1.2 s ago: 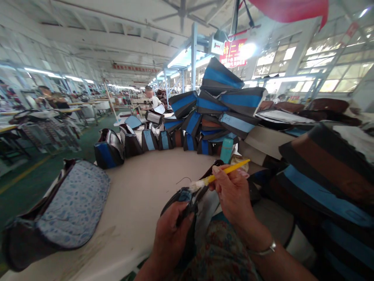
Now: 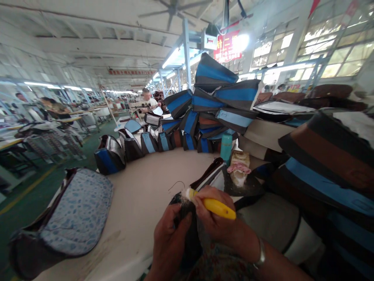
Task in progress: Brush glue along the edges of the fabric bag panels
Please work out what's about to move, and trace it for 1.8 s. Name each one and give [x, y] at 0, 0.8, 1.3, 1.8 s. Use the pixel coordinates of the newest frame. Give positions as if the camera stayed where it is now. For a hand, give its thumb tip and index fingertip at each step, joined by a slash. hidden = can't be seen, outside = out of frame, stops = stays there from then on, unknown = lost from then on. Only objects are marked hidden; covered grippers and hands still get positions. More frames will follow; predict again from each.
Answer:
yellow-handled glue brush: [207, 204] [209, 216] [218, 211] [205, 232]
right hand: [202, 202]/[199, 201] [199, 215]/[196, 213] [208, 209]/[203, 198] [198, 229]/[190, 229]

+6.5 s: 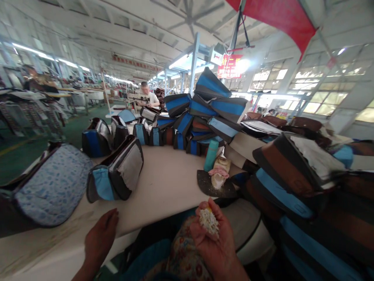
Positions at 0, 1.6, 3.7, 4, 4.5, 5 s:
yellow-handled glue brush: [208, 217] [193, 209] [193, 204] [185, 204] [181, 203] [181, 203]
right hand: [210, 202]/[207, 208] [197, 197]/[196, 205] [194, 200]/[193, 204] [190, 194]/[189, 199] [186, 194]/[185, 199] [186, 195]/[184, 200]

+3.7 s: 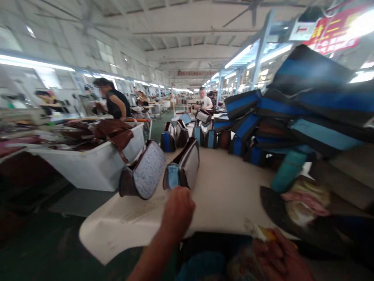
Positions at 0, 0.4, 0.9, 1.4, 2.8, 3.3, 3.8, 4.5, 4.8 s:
yellow-handled glue brush: [270, 235] [261, 232] [253, 227] [253, 227] hidden hidden [241, 234] [240, 238] [240, 238]
left hand: [189, 200]/[194, 204] [180, 205]/[178, 209] [223, 230]/[233, 226] [232, 230]/[238, 229] [213, 240]/[204, 242] [217, 247]/[213, 245] [216, 240]/[224, 241] [211, 243]/[215, 249] [210, 242]/[212, 248]
right hand: [270, 230]/[269, 235] [269, 222]/[267, 228] [262, 219]/[258, 224] [261, 219]/[256, 224] unknown

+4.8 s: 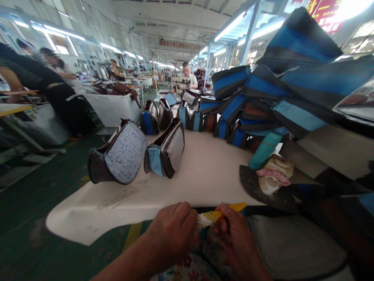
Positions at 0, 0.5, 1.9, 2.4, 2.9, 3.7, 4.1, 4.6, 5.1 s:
yellow-handled glue brush: [220, 213] [220, 212] [222, 222] [216, 221] [218, 220] [220, 218] [220, 221] [220, 219] [214, 217]
left hand: [192, 221]/[194, 226] [188, 220]/[188, 228] [150, 222]/[161, 217] [178, 239]/[188, 237] [184, 242]/[181, 251] [160, 218]/[165, 227] [185, 232]/[189, 235] [191, 238]/[193, 237] [188, 239]/[188, 241]

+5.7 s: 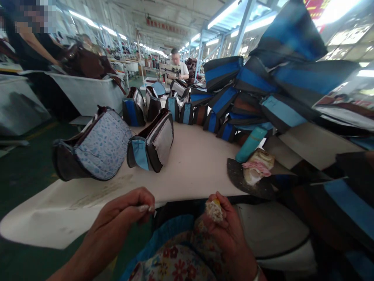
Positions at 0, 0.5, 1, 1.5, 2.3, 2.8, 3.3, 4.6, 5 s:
yellow-handled glue brush: [215, 208] [216, 206] [215, 201] [212, 200] [225, 201] [228, 206] [228, 207] [225, 209] [229, 213]
left hand: [146, 207]/[149, 215] [189, 215]/[187, 221] [208, 218]/[213, 210] [204, 208]/[202, 211] [190, 196]/[195, 197] [193, 208]/[197, 209] [191, 209]/[197, 208] [188, 214]/[189, 217] [163, 197]/[167, 200]
right hand: [219, 194]/[220, 204] [220, 194]/[221, 203] [216, 197]/[220, 205] [217, 196]/[221, 208] [229, 197]/[229, 206] [227, 203]/[227, 205] [225, 203]/[226, 212] [218, 205]/[220, 215] unknown

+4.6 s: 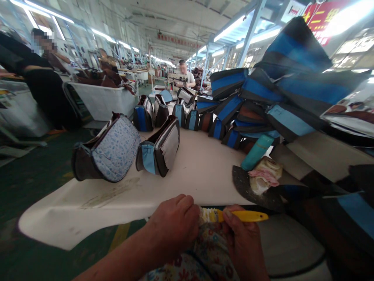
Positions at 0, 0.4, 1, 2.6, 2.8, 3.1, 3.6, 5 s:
yellow-handled glue brush: [231, 216] [236, 220] [243, 227] [239, 237] [236, 242] [232, 236] [234, 214] [236, 242]
left hand: [194, 218]/[195, 222] [171, 200]/[174, 203] [198, 219]/[200, 221] [199, 224]/[196, 220] [194, 226]/[193, 223] [193, 236]/[189, 234] [177, 224]/[175, 222] [190, 229]/[191, 228]

